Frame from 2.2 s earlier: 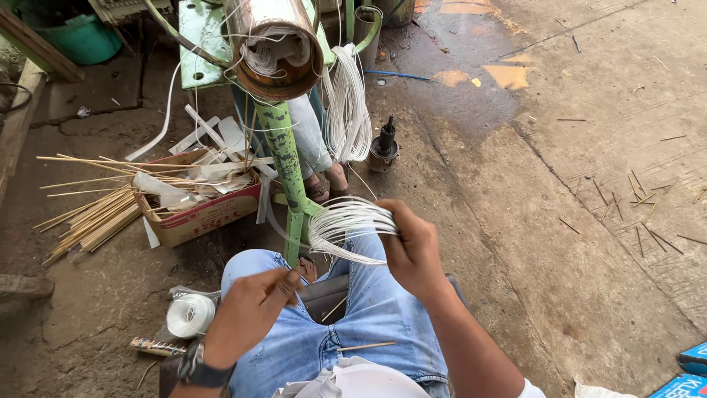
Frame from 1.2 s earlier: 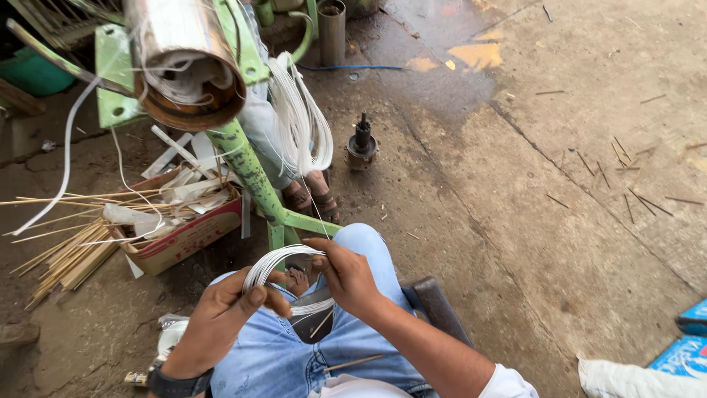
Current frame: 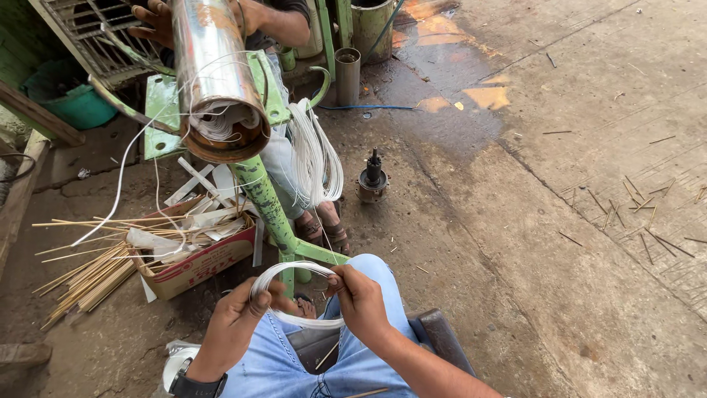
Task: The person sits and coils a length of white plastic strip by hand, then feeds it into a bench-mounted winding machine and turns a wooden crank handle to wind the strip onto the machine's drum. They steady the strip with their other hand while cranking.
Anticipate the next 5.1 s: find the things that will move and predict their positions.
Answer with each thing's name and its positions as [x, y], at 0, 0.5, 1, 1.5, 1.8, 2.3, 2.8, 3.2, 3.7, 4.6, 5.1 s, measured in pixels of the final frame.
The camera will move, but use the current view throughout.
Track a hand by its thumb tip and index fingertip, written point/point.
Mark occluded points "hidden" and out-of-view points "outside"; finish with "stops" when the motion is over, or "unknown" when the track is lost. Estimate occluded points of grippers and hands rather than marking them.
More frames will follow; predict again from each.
small coil of white wire: [300, 293] [305, 301] [286, 295] [290, 294] [320, 323] [311, 315] [298, 307] [291, 305] [290, 301] [299, 297] [302, 302]
left hand: [270, 294]/[285, 280] [267, 294]/[292, 247] [241, 289]/[264, 245] [250, 296]/[270, 250] [299, 319]/[319, 278] [281, 315]/[302, 279] [258, 299]/[281, 260] [244, 292]/[271, 254] [248, 297]/[267, 251] [279, 285]/[290, 249] [266, 267]/[302, 262]
right hand: [332, 276]/[330, 274] [336, 282]/[331, 265] [307, 340]/[336, 256] [309, 334]/[322, 262] [321, 299]/[327, 282] [333, 294]/[326, 284] [330, 290]/[324, 284] [329, 291]/[324, 289] [334, 287]/[330, 287] [328, 325]/[329, 277] [340, 330]/[316, 294]

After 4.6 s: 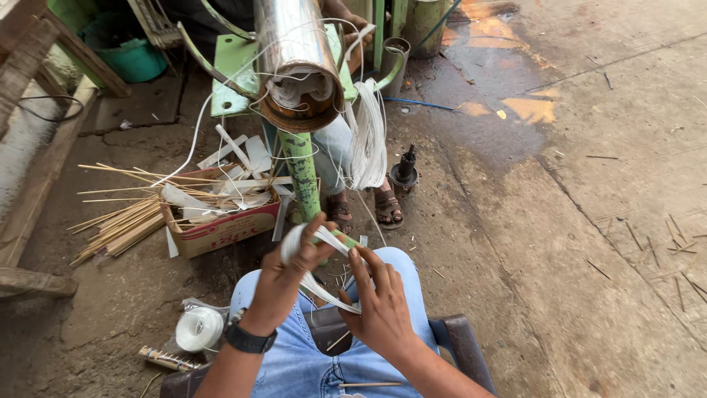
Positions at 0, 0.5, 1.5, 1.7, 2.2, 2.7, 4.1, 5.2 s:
small coil of white wire: [323, 265] [324, 271] [344, 261] [337, 267] [322, 274] [316, 283] stops
left hand: [307, 249]/[321, 218] [298, 229]/[331, 232] [327, 240]/[355, 229] [329, 247]/[349, 232] [312, 265]/[325, 243] [301, 272]/[317, 253] stops
right hand: [343, 300]/[354, 251] [353, 307]/[338, 267] [361, 294]/[359, 244] [355, 299]/[353, 247] [346, 299]/[332, 256] [343, 311]/[326, 263] stops

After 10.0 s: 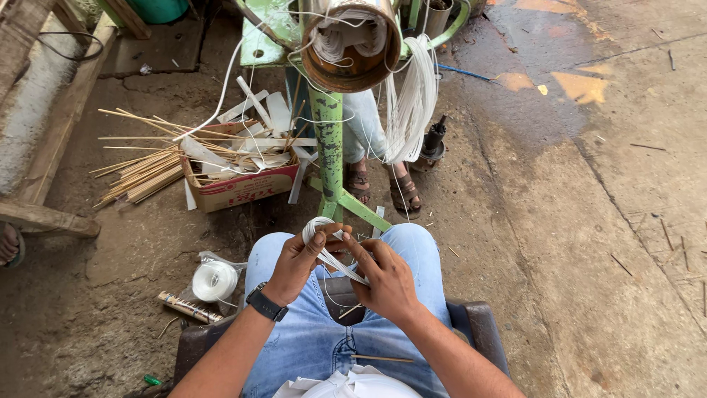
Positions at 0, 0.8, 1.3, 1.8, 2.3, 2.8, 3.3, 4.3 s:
small coil of white wire: [331, 253] [332, 254] [332, 254] [331, 252] [336, 250] [349, 246] [355, 236] [363, 235]
left hand: [319, 236]/[339, 226] [319, 236]/[339, 225] [319, 237]/[339, 225] [319, 237]/[339, 225] [324, 234]/[344, 224] [336, 192]/[358, 204] [329, 188]/[346, 200] [340, 214]/[361, 194]
right hand: [358, 282]/[347, 235] [358, 283]/[347, 236] [358, 282]/[347, 236] [359, 283]/[348, 236] [359, 281]/[350, 231] [366, 275]/[364, 226] [374, 270]/[369, 224] [357, 260]/[363, 258]

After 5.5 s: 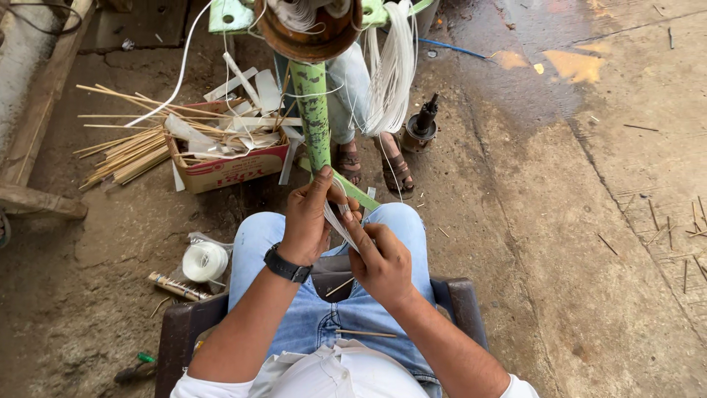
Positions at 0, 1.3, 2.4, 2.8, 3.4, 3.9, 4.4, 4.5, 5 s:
small coil of white wire: [340, 218] [360, 208] [333, 135] [340, 132] [334, 122] [359, 116] [344, 118] [344, 122] [362, 123]
left hand: [322, 170]/[339, 198] [341, 176]/[361, 197] [300, 58]/[358, 59] [305, 64]/[353, 56] [298, 52]/[344, 44] [296, 93]/[279, 52] [311, 70]/[323, 11] [311, 69]/[323, 12] [323, 62]/[319, 10]
right hand: [355, 245]/[348, 212] [360, 244]/[373, 198] [377, 136]/[353, 95] [386, 128]/[364, 79] [381, 118]/[356, 58] [396, 95]/[384, 34] [353, 46]/outside [349, 41]/outside [365, 23]/[370, 9]

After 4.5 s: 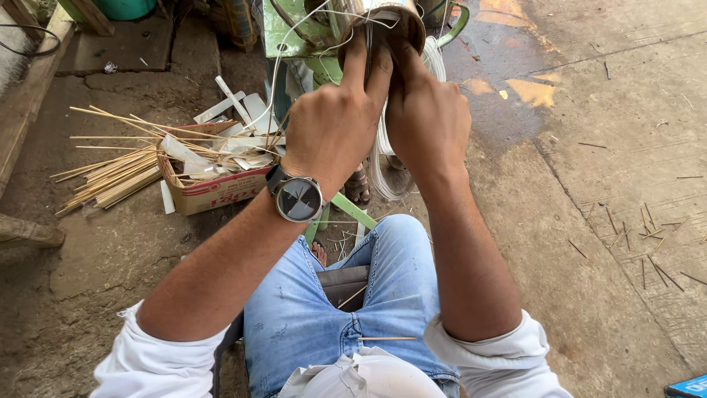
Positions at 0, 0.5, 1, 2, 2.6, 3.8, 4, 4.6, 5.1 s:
small coil of white wire: [386, 138] [395, 140] [406, 142] [408, 126] [416, 118] [426, 95] [429, 95] [411, 103] [417, 105]
left hand: [358, 94]/[374, 49] [360, 89]/[361, 46] [372, 95]/[376, 50] [365, 76]/[372, 59] [368, 79]/[380, 41] [388, 51]/[395, 33] [391, 59]/[392, 38] [373, 67]/[375, 60] [356, 79]/[357, 72]
right hand: [395, 73]/[392, 31] [405, 59]/[406, 47] [410, 62]/[407, 39] [406, 67]/[396, 34] [418, 67]/[418, 65] [416, 68]/[405, 45] [428, 56]/[420, 41] [427, 47]/[430, 53] [425, 69]/[418, 54]

